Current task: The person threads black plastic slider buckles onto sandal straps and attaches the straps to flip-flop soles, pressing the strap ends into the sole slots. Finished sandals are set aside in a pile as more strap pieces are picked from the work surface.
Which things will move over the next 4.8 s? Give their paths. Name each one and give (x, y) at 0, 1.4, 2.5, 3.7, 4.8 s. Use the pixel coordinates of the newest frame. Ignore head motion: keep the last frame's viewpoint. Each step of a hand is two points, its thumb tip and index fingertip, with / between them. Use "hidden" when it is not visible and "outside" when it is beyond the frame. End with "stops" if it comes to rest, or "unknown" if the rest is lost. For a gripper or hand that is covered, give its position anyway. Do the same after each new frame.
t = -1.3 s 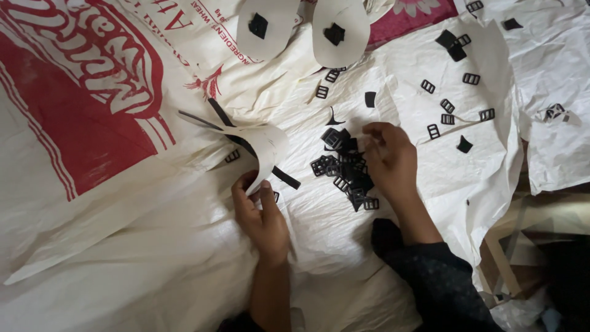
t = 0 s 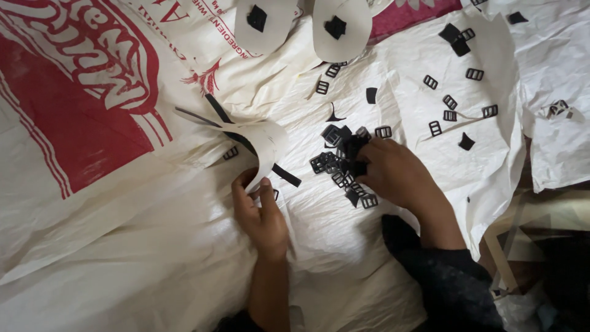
beige flip-flop sole with black straps: (256, 142) (282, 140) stops
small black patch: (360, 169) hidden (329, 196) hidden (320, 194)
left hand: (265, 181)/(255, 170) (315, 208)/(309, 209) (307, 198)/(311, 196) (306, 193)/(311, 197) (308, 193)/(311, 201)
right hand: (360, 179)/(363, 163) (328, 211)/(324, 209) (318, 195)/(317, 188) (315, 209)/(307, 195) (325, 197)/(316, 193)

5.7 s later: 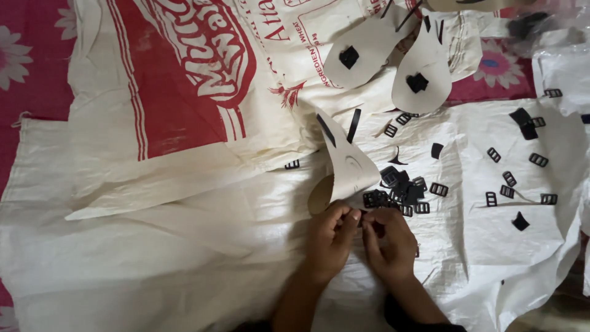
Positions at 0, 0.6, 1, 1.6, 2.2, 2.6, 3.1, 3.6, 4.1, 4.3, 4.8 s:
beige flip-flop sole with black straps: (348, 168) (351, 164) (355, 164) (355, 166) (358, 166) (356, 167) (359, 170) stops
small black patch: (363, 219) (379, 226) (367, 221) (362, 218) (373, 223) (370, 223) (376, 233) (386, 236) hidden hidden hidden
small black patch: (521, 117) (521, 117) (521, 117) (521, 117) (521, 117) (521, 117) (521, 117) (502, 136) (380, 219) (374, 220) (370, 223)
left hand: (358, 214)/(355, 222) (360, 228)/(366, 223) (358, 220)/(361, 220) (357, 217)/(355, 215) (365, 220)/(361, 218) (357, 220)/(358, 220) (371, 234)/(370, 220) (374, 231)/(372, 223) (368, 221)/(368, 214) (363, 218)/(364, 222) (358, 219)/(360, 227)
right hand: (368, 222)/(373, 216) (369, 230)/(368, 223) (380, 211)/(380, 214) (373, 224)/(373, 207) (367, 225)/(370, 215) (370, 229)/(368, 216) (430, 191)/(438, 174) (506, 141)/(509, 146) (388, 221)/(383, 222) (377, 224)/(372, 228) (370, 228)/(367, 229)

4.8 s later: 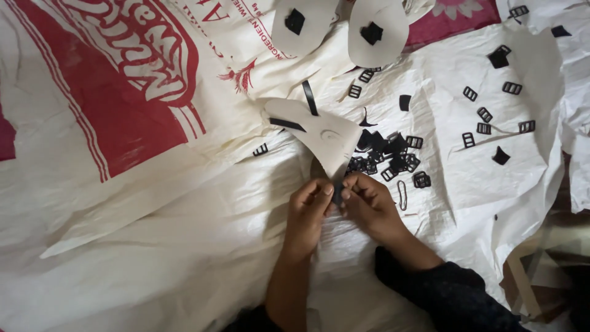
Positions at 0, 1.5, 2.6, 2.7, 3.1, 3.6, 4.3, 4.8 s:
small black patch: (337, 194) (341, 187) (342, 194) (343, 194) (341, 186) (347, 186) (352, 183) (346, 186)
left hand: (329, 188)/(334, 195) (332, 188)/(337, 192) (329, 198)/(333, 197) (329, 199)/(333, 197) (334, 192)/(337, 189) (339, 197)/(338, 188) (338, 193)/(340, 196) (329, 193)/(335, 199)
right hand: (345, 193)/(342, 195) (349, 186)/(347, 185) (343, 198)/(351, 176) (343, 196)/(353, 175) (347, 190)/(346, 181) (346, 196)/(347, 193) (344, 197)/(349, 194) (343, 198)/(344, 194)

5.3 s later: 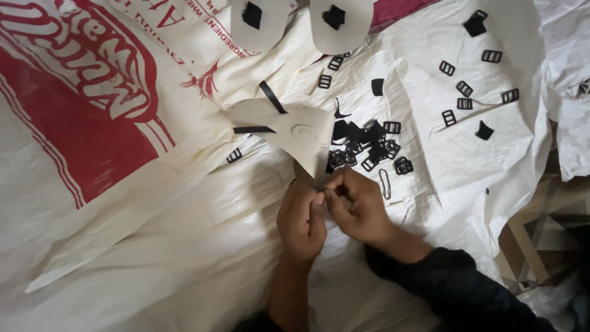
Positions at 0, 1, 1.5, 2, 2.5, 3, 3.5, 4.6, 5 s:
beige flip-flop sole with black straps: (299, 130) (292, 135) (289, 137) (297, 127) (312, 136) (306, 138) (316, 141) (315, 137) (307, 137)
small black patch: (321, 188) (313, 192) (308, 186) (304, 180) (309, 186) (310, 190) (311, 186) (314, 181) (318, 182)
left hand: (318, 194)/(319, 193) (315, 194)/(314, 192) (303, 191)/(303, 185) (296, 188)/(296, 178) (306, 193)/(302, 187) (306, 198)/(307, 195) (304, 199)/(305, 187) (312, 191)/(305, 182) (316, 194)/(312, 190)
right hand: (328, 192)/(329, 193) (326, 195)/(327, 195) (341, 178)/(326, 164) (331, 188)/(313, 180) (319, 190)/(305, 172) (319, 196)/(312, 180) (315, 193)/(314, 182) (325, 185)/(318, 174) (336, 172)/(333, 167)

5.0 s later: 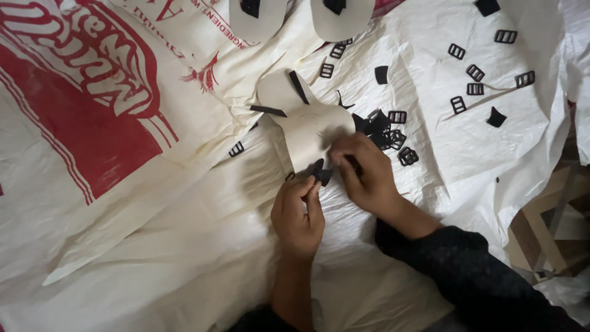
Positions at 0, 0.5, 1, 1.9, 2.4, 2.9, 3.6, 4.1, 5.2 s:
beige flip-flop sole with black straps: (308, 124) (314, 123) (309, 127) (294, 157) (299, 156) (279, 163) (272, 159) (269, 162) (274, 157)
small black patch: (320, 172) (318, 167) (321, 163) (316, 180) (323, 182) (305, 179) (308, 162) (308, 169) (311, 182)
black plastic slider buckle: hidden hidden hidden (376, 153) (376, 153) (380, 149) (327, 191) (329, 184) (319, 192)
left hand: (318, 184)/(313, 180) (319, 186)/(314, 177) (324, 189)/(320, 186) (302, 179)/(306, 172) (315, 193)/(310, 181) (297, 183)/(284, 175) (305, 171)/(296, 163) (311, 176)/(304, 167) (301, 182)/(307, 180)
right hand: (339, 161)/(335, 156) (331, 178)/(325, 165) (327, 177)/(322, 162) (391, 136)/(393, 119) (383, 147)/(390, 120) (383, 140)/(389, 103) (338, 178)/(347, 169) (339, 170)/(352, 162) (336, 184)/(325, 180)

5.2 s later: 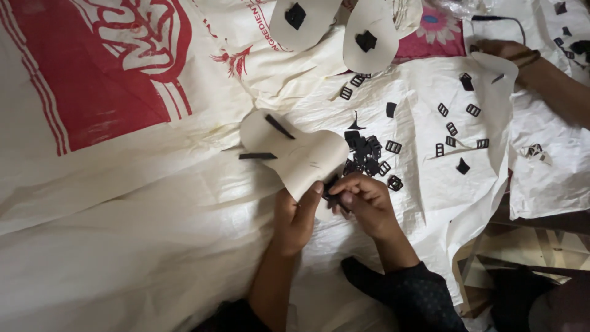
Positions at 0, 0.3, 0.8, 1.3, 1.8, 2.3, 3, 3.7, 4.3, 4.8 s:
black plastic slider buckle: (333, 198) (330, 192) (337, 194) (330, 198) (338, 195) (338, 193) (337, 191) (337, 185) (334, 187) (336, 182)
left hand: (321, 185)/(325, 185) (319, 184)/(327, 185) (325, 185)/(326, 184) (322, 184)/(325, 181) (330, 185)/(331, 188) (334, 196)/(332, 187) (331, 195)/(332, 191) (329, 190)/(327, 185) (326, 192)/(325, 185) (326, 195)/(328, 198)
right hand: (351, 194)/(335, 190) (357, 205)/(331, 192) (348, 187)/(344, 179) (334, 216)/(332, 211) (345, 197)/(359, 184) (338, 198)/(336, 185) (352, 192)/(343, 176) (342, 189)/(355, 178) (333, 192)/(343, 186) (336, 189)/(343, 183)

